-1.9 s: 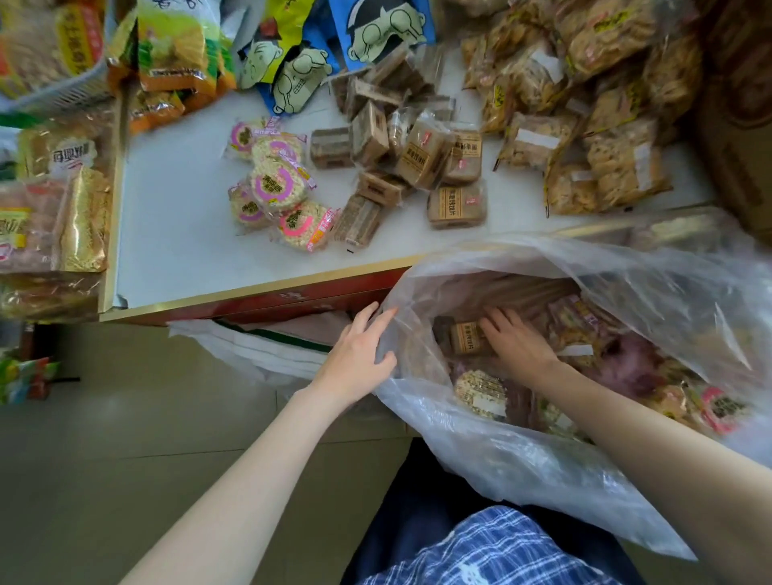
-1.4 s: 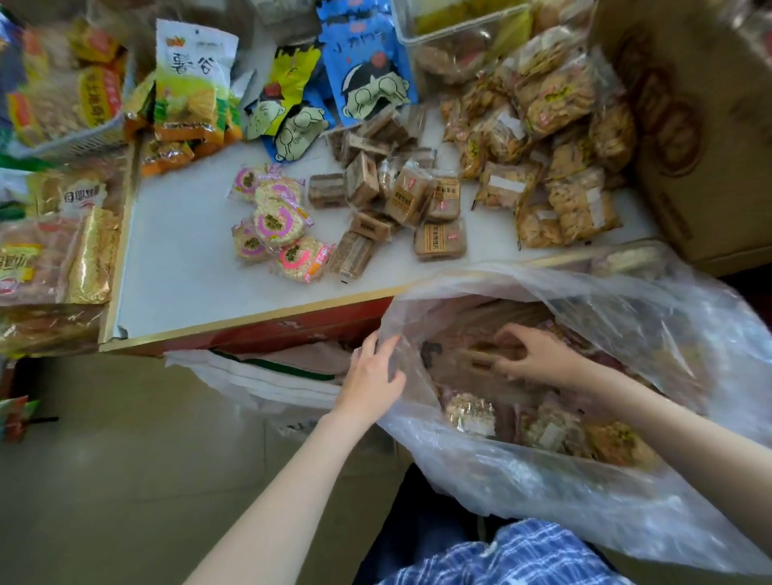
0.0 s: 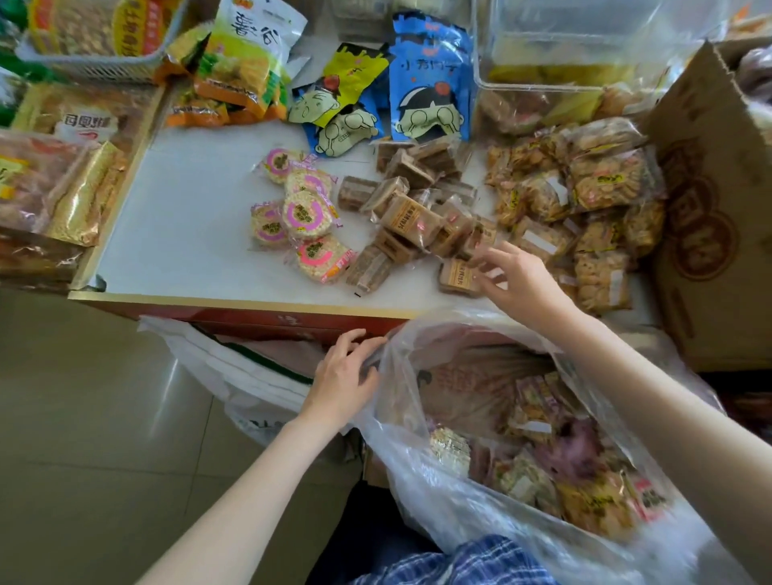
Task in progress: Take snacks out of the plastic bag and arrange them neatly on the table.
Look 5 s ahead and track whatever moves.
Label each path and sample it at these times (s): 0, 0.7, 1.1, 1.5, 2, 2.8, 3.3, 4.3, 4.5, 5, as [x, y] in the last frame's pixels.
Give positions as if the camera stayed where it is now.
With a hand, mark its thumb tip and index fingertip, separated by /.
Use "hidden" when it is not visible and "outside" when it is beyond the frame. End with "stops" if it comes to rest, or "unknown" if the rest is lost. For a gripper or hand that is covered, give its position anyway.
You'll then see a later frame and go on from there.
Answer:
large clear plastic bag: [543, 446] [561, 461] [535, 464] [530, 450] [539, 459] [528, 449] [545, 451] [545, 440] [549, 437] [551, 435]
clear packet of golden crackers: [536, 413] [503, 418] [542, 266] [509, 228] stops
clear packet of golden crackers: [595, 507] [595, 507] [595, 507] [595, 507] [595, 507] [554, 391] [586, 214] hidden hidden hidden
left hand: [375, 364]/[383, 332] [396, 399]/[411, 359] [395, 367]/[405, 332] [380, 362]/[390, 326] [403, 368]/[414, 332] [419, 392]/[423, 350] [405, 373]/[407, 335] [506, 459]/[511, 404] [492, 497]/[489, 427] [423, 569]/[425, 509]
right hand: [481, 276]/[469, 265] [513, 435]/[500, 391] [545, 283]/[571, 243] [548, 264]/[522, 221] [570, 287]/[549, 242] [517, 389]/[533, 356] [582, 228]/[557, 187] [700, 458]/[680, 407] [597, 496]/[584, 449] [501, 519]/[492, 489]

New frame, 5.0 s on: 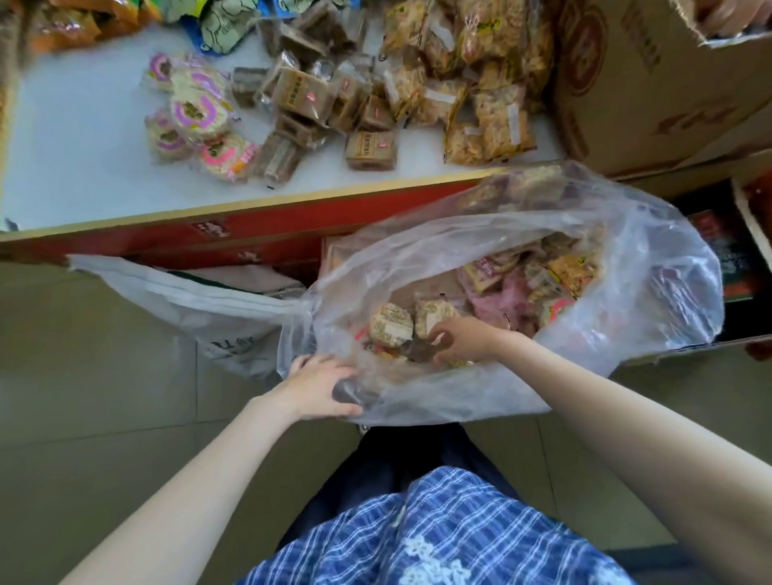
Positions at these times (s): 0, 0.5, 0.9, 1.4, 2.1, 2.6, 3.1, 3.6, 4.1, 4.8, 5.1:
large clear plastic bag: [495, 302] [479, 318] [479, 318] [479, 318] [479, 318] [479, 318] [479, 318] [506, 298] [501, 297] [408, 285] [443, 277]
round grain cake with green label: [425, 347] [425, 268] [388, 205] [247, 125] [93, 172] [139, 120] [128, 114] stops
round puffed rice cake packet: [435, 317] [435, 317] [435, 317] [435, 317] [435, 317] [435, 317] [435, 317] [435, 312] [403, 224] [206, 134] [206, 134]
left hand: [363, 408]/[365, 367] [363, 318]/[359, 287] [365, 214]/[363, 211] [216, 127]/[215, 124] [77, 172]/[82, 183] [147, 144]/[132, 143] [270, 199]/[276, 171] [332, 302]/[326, 255] [306, 246]/[316, 234] [221, 261]/[236, 247] [287, 256]/[299, 240]
right hand: [432, 359]/[426, 341] [453, 241]/[452, 240] [414, 157]/[409, 147] [252, 97]/[268, 84] [160, 94]/[160, 79] [200, 118]/[185, 81] [333, 139]/[322, 114] [440, 318]/[433, 283] [410, 225]/[412, 192] [230, 136]/[249, 119] [379, 207]/[363, 195]

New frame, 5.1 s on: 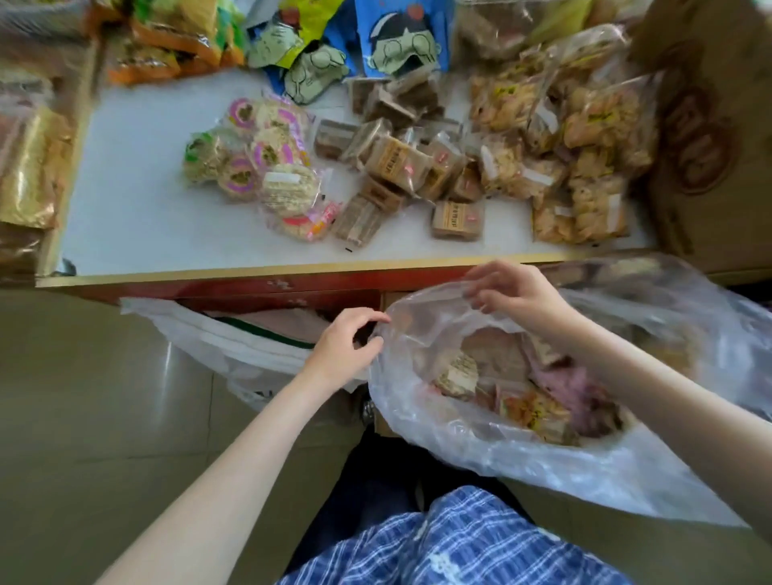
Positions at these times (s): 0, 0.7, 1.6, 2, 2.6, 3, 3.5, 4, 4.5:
large clear plastic bag: [561, 386] [598, 385] [508, 393] [508, 393] [586, 384] [588, 393] [590, 395] [586, 404] [597, 397]
round rice cake with purple label: [455, 373] [499, 367] [294, 135] stops
clear packet of golden crackers: hidden hidden hidden hidden [454, 423] [449, 406] [462, 406] [501, 269] [634, 67]
left hand: [381, 336]/[393, 318] [396, 349]/[394, 314] [294, 338]/[293, 307] [379, 335]/[385, 300] [413, 404]/[409, 350] [410, 419]/[403, 363] [402, 404]/[402, 358] [390, 338]/[397, 326] [412, 318]/[413, 288]
right hand: [484, 295]/[469, 282] [513, 367]/[507, 375] [289, 162]/[311, 162] [462, 281]/[453, 277] [447, 447]/[450, 402] [431, 434]/[452, 380] [470, 412]/[477, 375] [525, 249]/[524, 231] [658, 81]/[647, 50]

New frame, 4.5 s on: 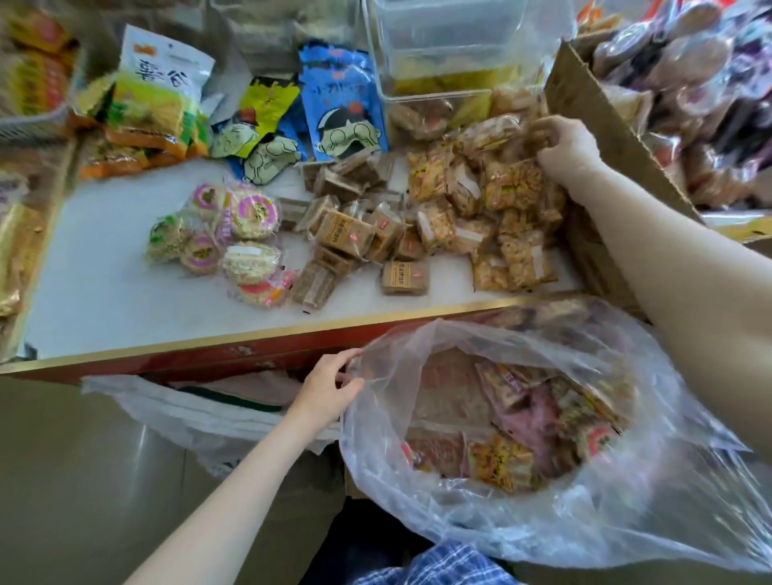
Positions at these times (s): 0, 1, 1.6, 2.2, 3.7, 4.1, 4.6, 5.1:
large clear plastic bag: [531, 434] [564, 436] [555, 435] [565, 430] [569, 445] [506, 447] [541, 431] [522, 430]
clear packet of golden crackers: [501, 462] [480, 438] [540, 107] [557, 117] stops
brown square cake packet: hidden hidden hidden hidden [444, 318] [380, 195] [388, 194] [388, 194]
left hand: [363, 373]/[364, 344] [377, 408]/[385, 381] [374, 377]/[380, 345] [390, 384]/[397, 355] [414, 333]/[430, 318] [351, 375]/[355, 356] [425, 348]/[437, 324] [506, 386]/[536, 353]
right hand: [544, 155]/[533, 131] [496, 432]/[488, 419] [549, 168]/[533, 122] [545, 400]/[533, 374] [467, 328]/[457, 298] [394, 207]/[398, 210] [580, 390]/[559, 364] [644, 387]/[646, 347]

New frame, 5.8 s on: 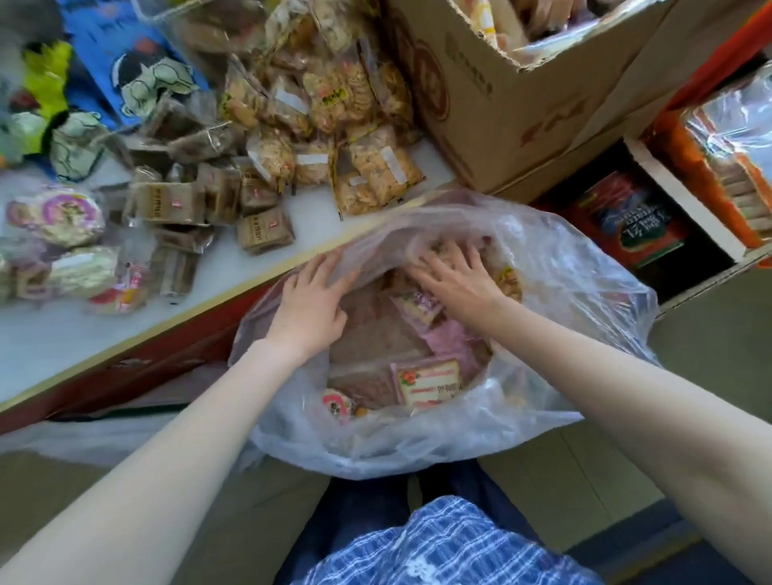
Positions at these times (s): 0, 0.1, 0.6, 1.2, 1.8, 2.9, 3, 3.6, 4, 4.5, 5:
large clear plastic bag: [446, 338] [443, 330] [433, 347] [343, 379] [453, 335] [478, 333] [478, 333] [478, 333] [478, 333] [478, 333] [477, 321]
round puffed rice cake packet: hidden hidden [337, 289] outside outside outside outside outside [9, 280] [33, 294] [33, 294]
pink striped snack packet: [428, 381] [428, 381] [428, 381] [428, 381] [428, 381] [191, 289] [140, 307] outside outside stops
left hand: [337, 305]/[355, 257] [319, 319]/[333, 273] [288, 339]/[287, 294] [149, 415]/[139, 381] [249, 369]/[248, 329] [185, 313]/[180, 307] [109, 322]/[112, 320] outside outside [67, 334]/[68, 301] [274, 336]/[285, 297]
right hand: [442, 289]/[407, 256] [431, 282]/[400, 249] [363, 279]/[365, 252] [33, 266]/[63, 254] [359, 311]/[351, 305] [207, 273]/[195, 266] [160, 269]/[147, 261] [5, 305]/outside [37, 298]/outside [164, 258]/[147, 232] [427, 345]/[406, 318]

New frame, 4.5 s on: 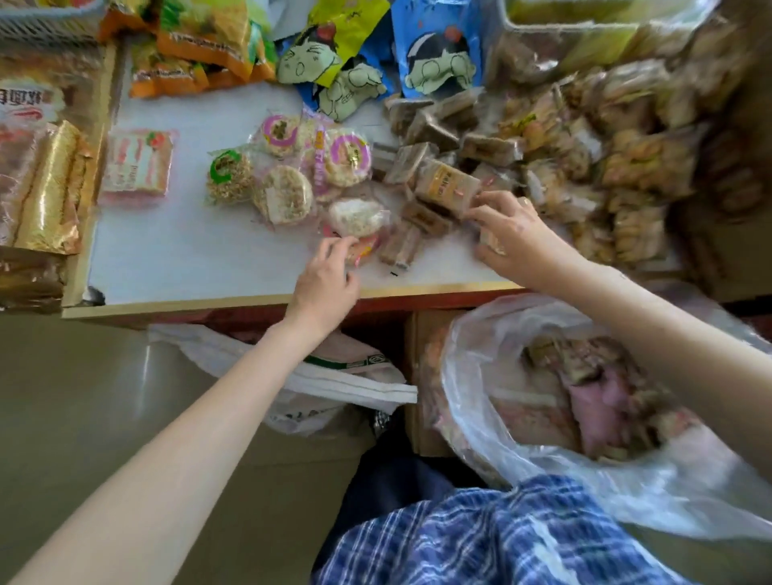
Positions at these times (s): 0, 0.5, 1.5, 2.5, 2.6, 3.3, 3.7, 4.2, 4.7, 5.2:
large clear plastic bag: [591, 404] [592, 391] [627, 398] [504, 418] [504, 418] [684, 425] [660, 408] [678, 419] [665, 419] [634, 420]
pink striped snack packet: [600, 408] [594, 415] [551, 352] [147, 184] [152, 206] stops
brown square cake packet: [543, 353] [543, 353] [543, 353] [543, 353] [543, 353] [543, 353] [530, 356] [548, 409] [577, 382] [528, 174]
left hand: [349, 269]/[352, 237] [523, 349]/[537, 317] [493, 370]/[497, 330] [230, 375]/[216, 342] [240, 370]/[227, 336] [492, 376]/[506, 344] [479, 375]/[483, 333] [469, 375]/[471, 338] [466, 377]/[469, 344] [445, 356]/[444, 323]
right hand: [480, 244]/[465, 213] [616, 409]/[592, 374] [607, 358]/[638, 354] [208, 197]/[199, 192] [231, 215]/[227, 215] [590, 372]/[577, 369] [525, 376]/[540, 331] [572, 405]/[555, 357] [569, 405]/[571, 359] [514, 202]/[538, 171]

